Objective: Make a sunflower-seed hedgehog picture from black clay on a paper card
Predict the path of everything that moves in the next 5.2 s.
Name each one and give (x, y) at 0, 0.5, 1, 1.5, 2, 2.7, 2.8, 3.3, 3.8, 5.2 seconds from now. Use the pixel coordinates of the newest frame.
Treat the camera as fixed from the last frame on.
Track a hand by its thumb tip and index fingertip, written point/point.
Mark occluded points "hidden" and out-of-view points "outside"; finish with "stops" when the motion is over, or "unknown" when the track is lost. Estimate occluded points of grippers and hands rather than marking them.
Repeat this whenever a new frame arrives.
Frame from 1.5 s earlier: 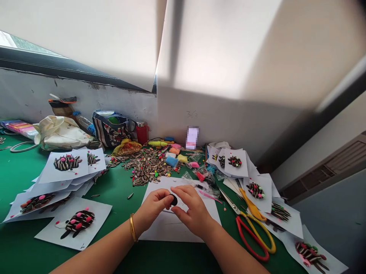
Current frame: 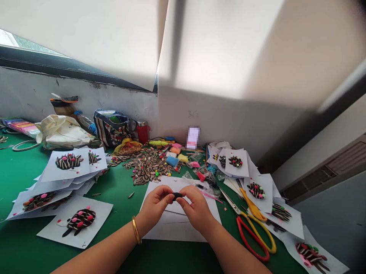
left hand: (175, 195)/(173, 195) (175, 197)/(177, 196) (177, 197)/(178, 196) (177, 197)/(177, 197) (175, 197)/(177, 193) (174, 197)/(176, 197) (174, 198)/(177, 197) (172, 195)/(177, 188) (176, 202)/(180, 195) (173, 195)/(176, 195)
right hand: (177, 199)/(176, 201) (174, 201)/(174, 200) (172, 204)/(176, 189) (174, 202)/(173, 191) (178, 197)/(178, 196) (174, 202)/(173, 200) (173, 201)/(171, 201) (175, 201)/(171, 203) (173, 203)/(171, 204) (178, 200)/(176, 204)

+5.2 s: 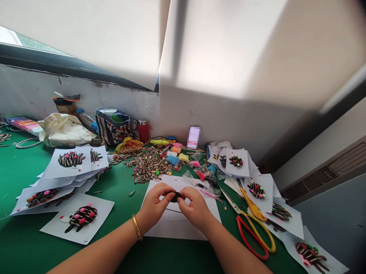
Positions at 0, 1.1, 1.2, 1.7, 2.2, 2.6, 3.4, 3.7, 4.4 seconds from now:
right hand: (178, 198)/(177, 203) (176, 200)/(174, 200) (175, 200)/(173, 200) (177, 199)/(175, 203) (180, 196)/(178, 200) (176, 199)/(177, 204) (177, 197)/(177, 188) (177, 199)/(174, 185) (172, 206)/(169, 189)

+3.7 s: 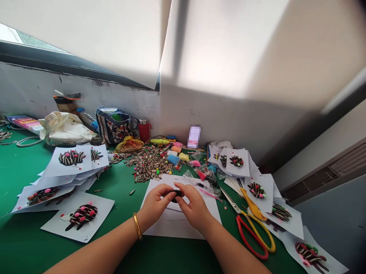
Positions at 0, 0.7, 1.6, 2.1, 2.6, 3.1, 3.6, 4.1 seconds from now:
right hand: (177, 198)/(174, 184) (172, 205)/(170, 188) (178, 197)/(175, 191) (181, 194)/(179, 196) (180, 195)/(178, 194) (180, 195)/(176, 194) (180, 196)/(177, 195) (179, 198)/(176, 198)

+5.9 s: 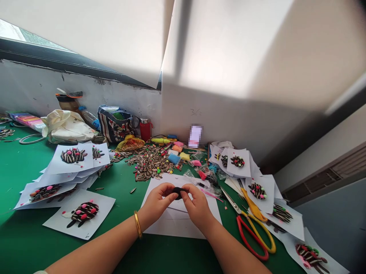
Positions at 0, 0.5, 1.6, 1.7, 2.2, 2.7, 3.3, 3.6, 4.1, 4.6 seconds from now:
right hand: (182, 192)/(180, 193) (181, 194)/(176, 187) (183, 192)/(178, 189) (182, 194)/(177, 189) (181, 194)/(178, 185) (182, 194)/(180, 192) (178, 199)/(177, 197) (178, 199)/(176, 199) (179, 196)/(177, 196) (181, 195)/(180, 193)

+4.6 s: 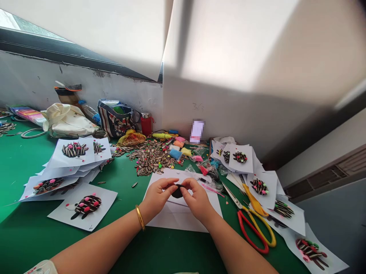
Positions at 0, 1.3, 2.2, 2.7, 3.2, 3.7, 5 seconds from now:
left hand: (175, 186)/(179, 182) (178, 187)/(179, 190) (178, 186)/(178, 189) (178, 187)/(177, 189) (177, 185)/(177, 188) (176, 184)/(176, 185) (180, 190)/(178, 191)

